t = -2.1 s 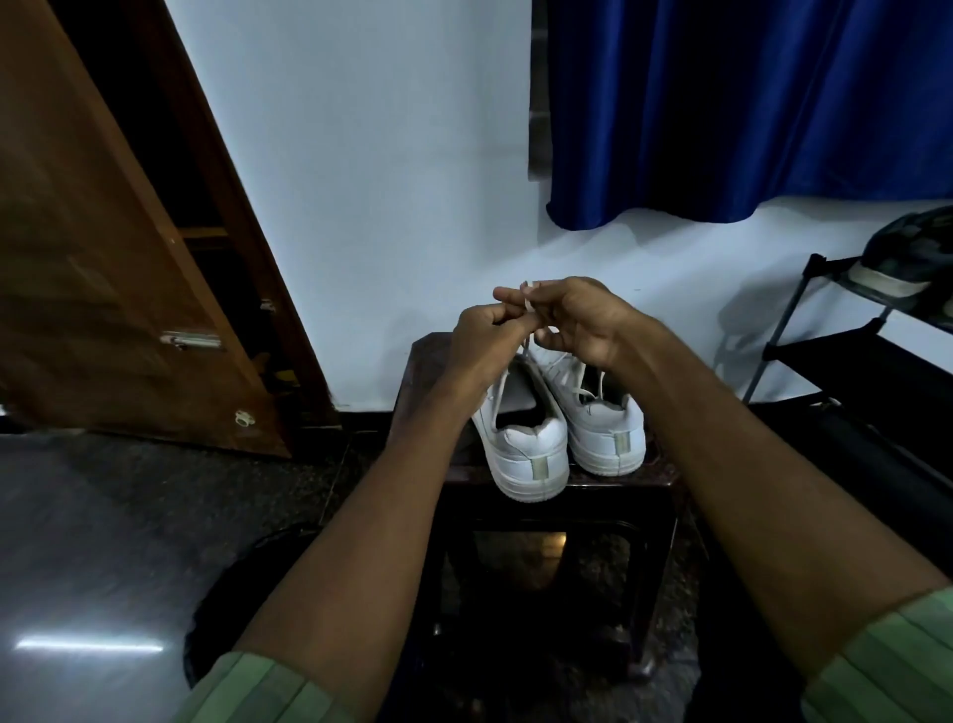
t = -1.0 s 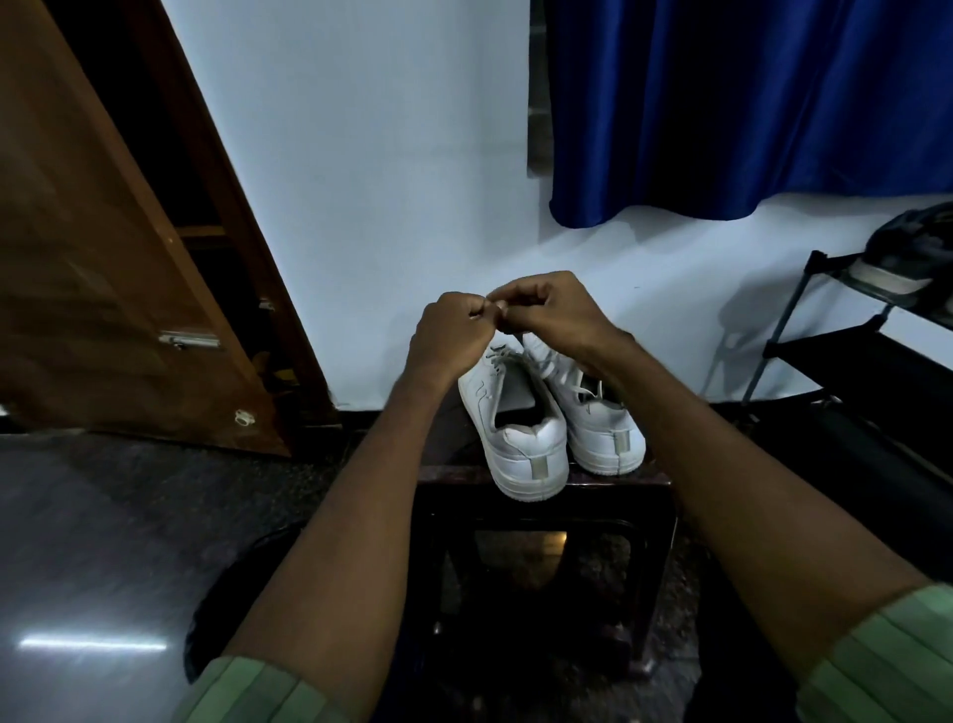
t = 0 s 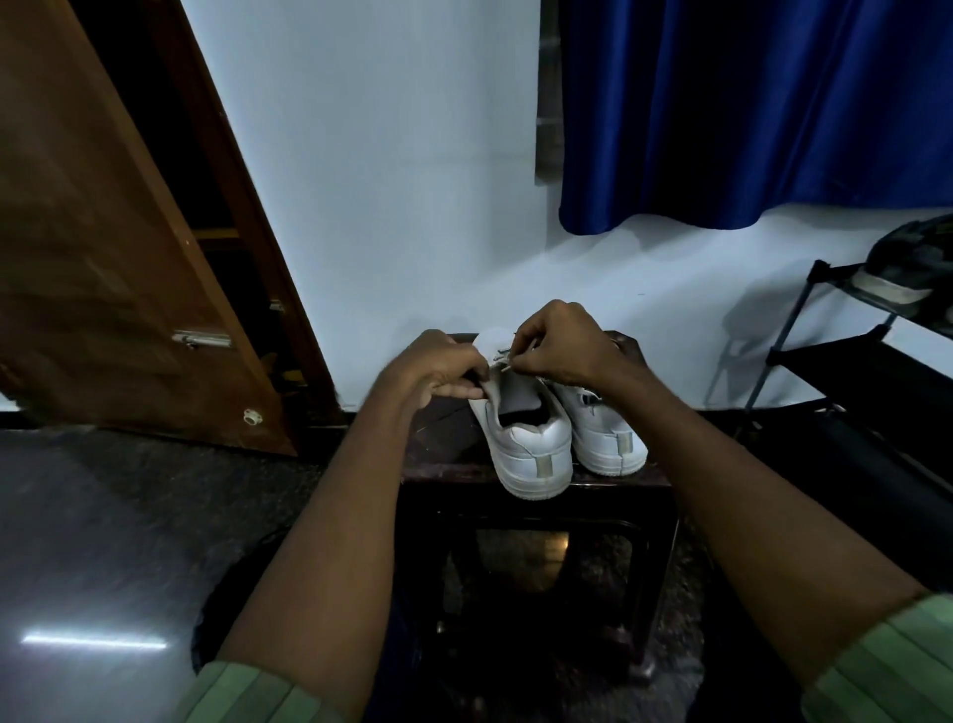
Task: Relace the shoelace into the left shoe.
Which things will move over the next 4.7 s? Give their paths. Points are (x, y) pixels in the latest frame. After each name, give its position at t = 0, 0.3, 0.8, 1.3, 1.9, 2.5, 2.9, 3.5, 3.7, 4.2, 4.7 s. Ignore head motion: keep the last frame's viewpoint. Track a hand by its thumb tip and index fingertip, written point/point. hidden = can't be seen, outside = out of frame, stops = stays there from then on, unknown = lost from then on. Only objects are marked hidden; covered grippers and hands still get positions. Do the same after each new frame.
white shoelace: (503, 359) (501, 362) (494, 367) (500, 350) (506, 345) (489, 357) (493, 360) (510, 337) (505, 346) (503, 352) (500, 354)
left hand: (481, 380)/(481, 376) (480, 382)/(485, 377) (477, 386)/(488, 379) (463, 313)/(472, 310) (484, 267)/(483, 315) (463, 288)/(461, 310) (470, 329)/(449, 348) (507, 289)/(496, 331) (506, 300)/(499, 336) (505, 300)/(504, 335) (500, 316)/(497, 352)
right hand: (522, 363)/(513, 362) (516, 367)/(508, 369) (505, 368)/(499, 367) (544, 331)/(526, 329) (508, 316)/(519, 329) (506, 365)/(502, 353) (509, 355)/(527, 357) (526, 274)/(498, 290) (521, 277)/(496, 294) (513, 322)/(501, 293) (516, 339)/(499, 310)

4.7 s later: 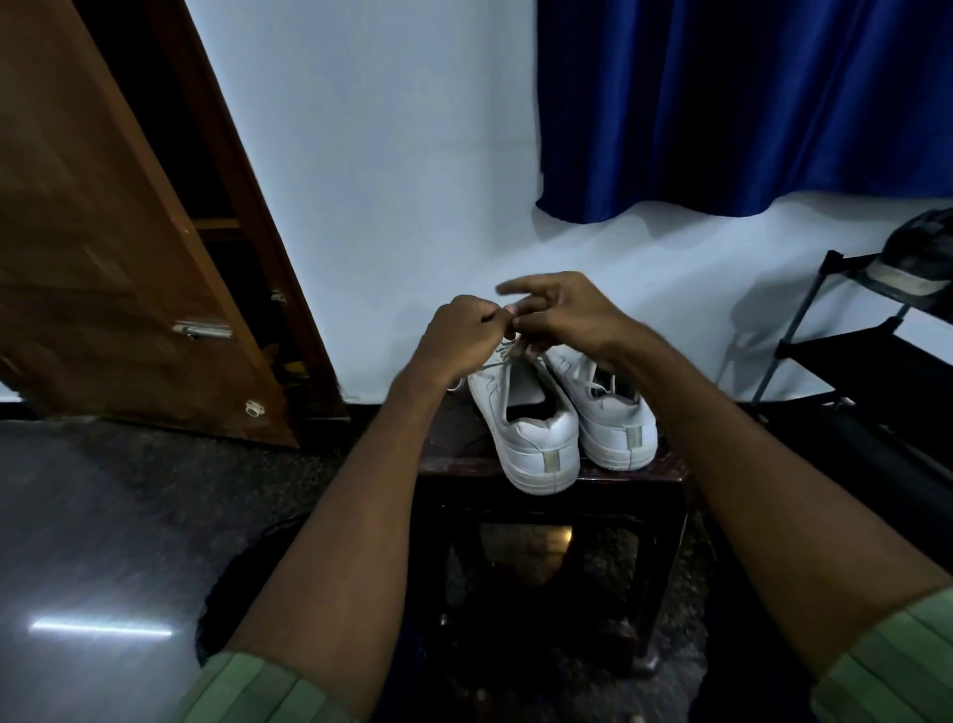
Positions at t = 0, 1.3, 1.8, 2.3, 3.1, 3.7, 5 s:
white shoelace: (506, 346) (495, 364) (494, 361) (483, 361) (487, 360) (492, 359) (498, 359)
left hand: (507, 307)/(503, 343) (477, 380)/(482, 376) (476, 383)/(488, 375) (445, 338)/(459, 341) (472, 291)/(457, 326) (486, 306)/(464, 336) (490, 301)/(484, 333)
right hand: (523, 330)/(505, 300) (502, 359)/(501, 364) (505, 361)/(498, 362) (515, 363)/(510, 355) (532, 354)/(516, 343) (528, 358)/(517, 352) (500, 310)/(500, 324)

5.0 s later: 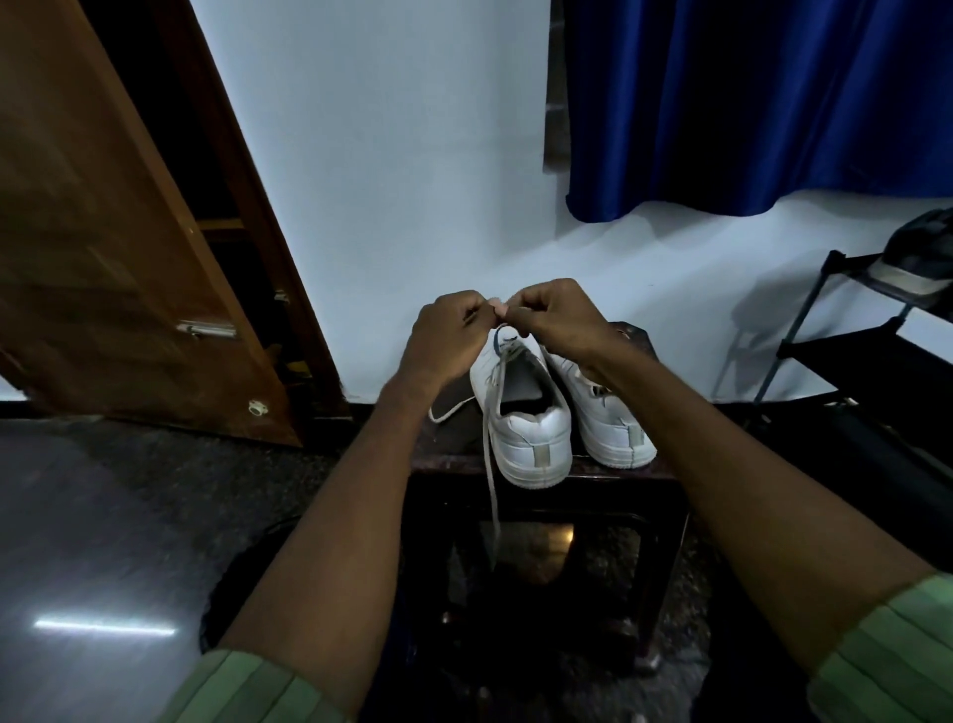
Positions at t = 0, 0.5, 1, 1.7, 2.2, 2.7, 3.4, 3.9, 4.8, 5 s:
white shoelace: (500, 358) (502, 362) (500, 360) (516, 358) (536, 347) (519, 354) (520, 350) (517, 346) (514, 354) (511, 355)
left hand: (493, 300)/(487, 332) (494, 297)/(490, 333) (493, 301)/(501, 333) (531, 355)/(537, 342) (533, 359)/(536, 358) (530, 353)/(529, 343) (521, 314)/(513, 313) (504, 317)/(501, 311) (510, 348)/(501, 362) (492, 352)/(498, 354)
right hand: (502, 309)/(503, 323) (527, 303)/(521, 305) (540, 298)/(540, 293) (553, 359)/(554, 363) (557, 353)/(550, 365) (568, 339)/(562, 353) (580, 297)/(572, 295) (566, 292)/(564, 298) (543, 329)/(562, 330) (545, 344)/(528, 340)

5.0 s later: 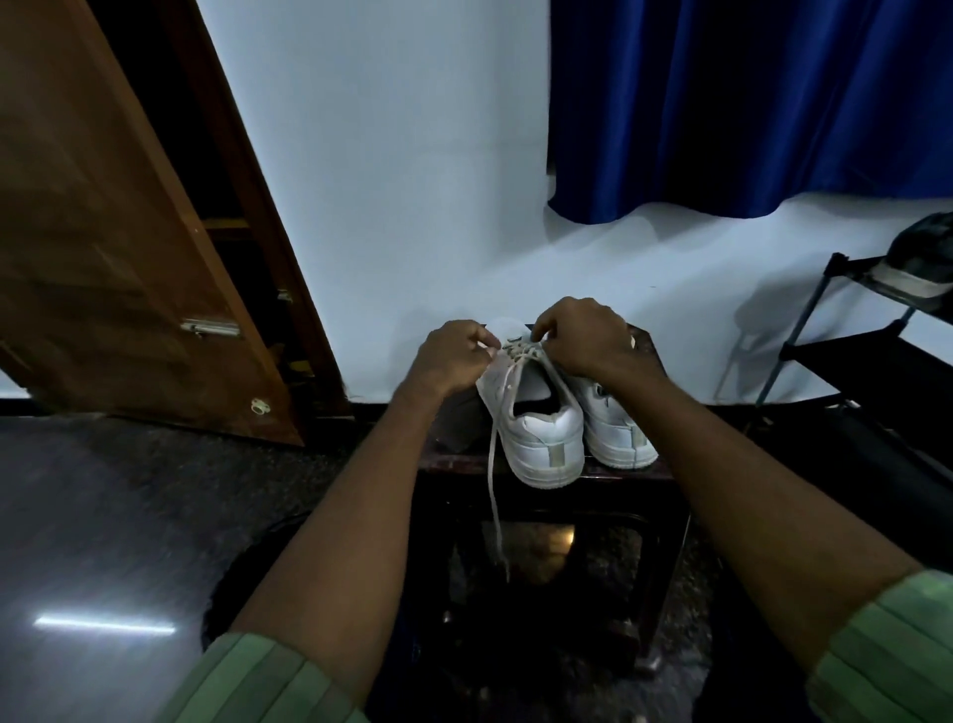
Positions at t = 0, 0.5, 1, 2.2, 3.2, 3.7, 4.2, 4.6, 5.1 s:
white sneaker: (530, 404) (533, 408) (536, 391) (527, 372) (527, 395) stops
white shoelace: (514, 355) (518, 355) (492, 357) (491, 326) (514, 311) (551, 282) (535, 293) (533, 309) (530, 286)
left hand: (495, 352)/(501, 354) (512, 342)/(493, 364) (478, 309)/(472, 320) (442, 252)/(443, 288) (511, 247)/(507, 276) (425, 229)/(413, 258) (517, 263)/(514, 262) (504, 265)/(512, 271) (441, 259)/(445, 252)
right hand: (548, 345)/(531, 341) (527, 333)/(538, 348) (530, 330)/(592, 326) (589, 303)/(600, 303) (511, 271)/(521, 290) (576, 243)/(577, 245) (512, 263)/(542, 227) (510, 268)/(516, 288) (535, 261)/(530, 284)

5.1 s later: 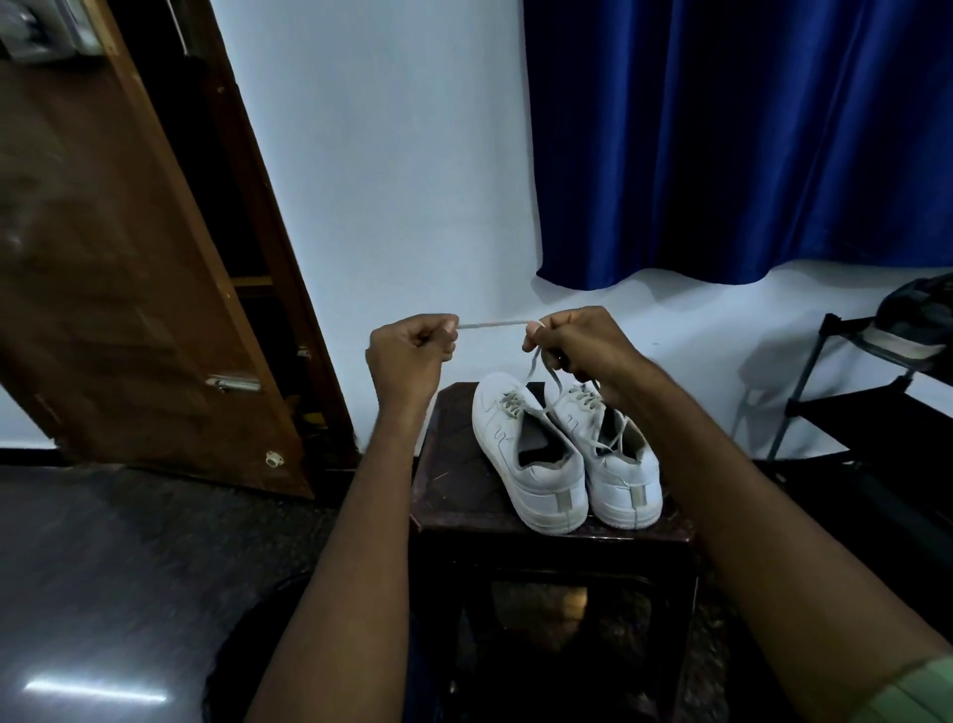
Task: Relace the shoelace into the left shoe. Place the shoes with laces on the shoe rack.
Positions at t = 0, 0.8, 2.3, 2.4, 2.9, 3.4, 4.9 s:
white sneaker: (529, 452) (529, 452) (529, 452) (529, 452) (529, 452) (529, 452) (544, 509)
white shoelace: (530, 352) (522, 385) (509, 394) (508, 393) (513, 396) (507, 346) (527, 172)
left hand: (449, 327)/(453, 321) (526, 348)/(555, 295) (506, 339)/(496, 313) (505, 338)/(497, 318) (512, 338)/(507, 333) (517, 236)/(515, 240) outside/(517, 36)
right hand: (535, 330)/(530, 350) (536, 320)/(529, 305) (521, 338)/(521, 345) (519, 337)/(518, 343) (512, 335)/(516, 342) (517, 262)/(505, 280) outside

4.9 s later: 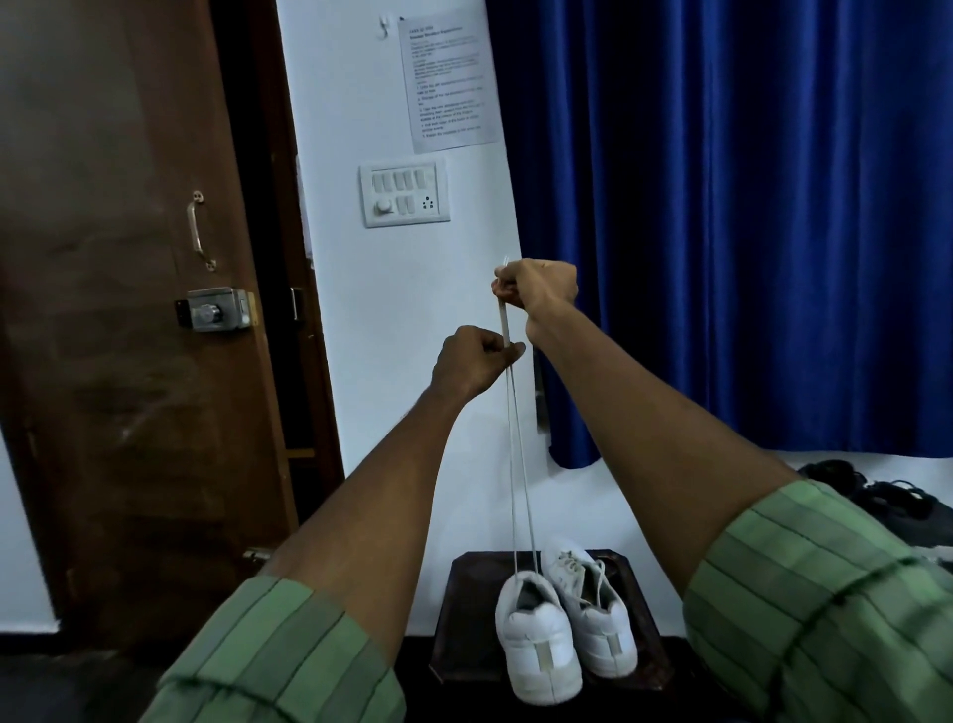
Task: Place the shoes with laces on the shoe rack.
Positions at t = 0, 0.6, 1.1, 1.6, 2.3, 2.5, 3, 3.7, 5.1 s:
white sneaker: (536, 634) (517, 599) (512, 605) (510, 593) (513, 611) (513, 608) (512, 605) (511, 601) (769, 564)
white sneaker: (591, 608) (591, 608) (591, 608) (591, 608) (591, 608) (591, 608) (591, 608) (578, 597) (901, 602)
white shoelace: (515, 425) (499, 435) (499, 466) (498, 479) (505, 562) (507, 564) (504, 561) (507, 570) (778, 533)
left hand: (523, 343)/(507, 363) (481, 390)/(492, 402) (478, 395)/(501, 396) (495, 515)/(507, 522) (498, 582)/(502, 581) (502, 593)/(500, 602) (500, 594)/(478, 587) (513, 602)/(503, 616) (735, 552)/(747, 565)
right hand: (506, 284)/(503, 282) (514, 295)/(510, 295) (507, 434)/(501, 425) (509, 445)/(507, 443) (498, 594)/(502, 594) (527, 590)/(514, 582) (522, 597)/(522, 607) (555, 616)/(582, 595) (753, 554)/(789, 572)

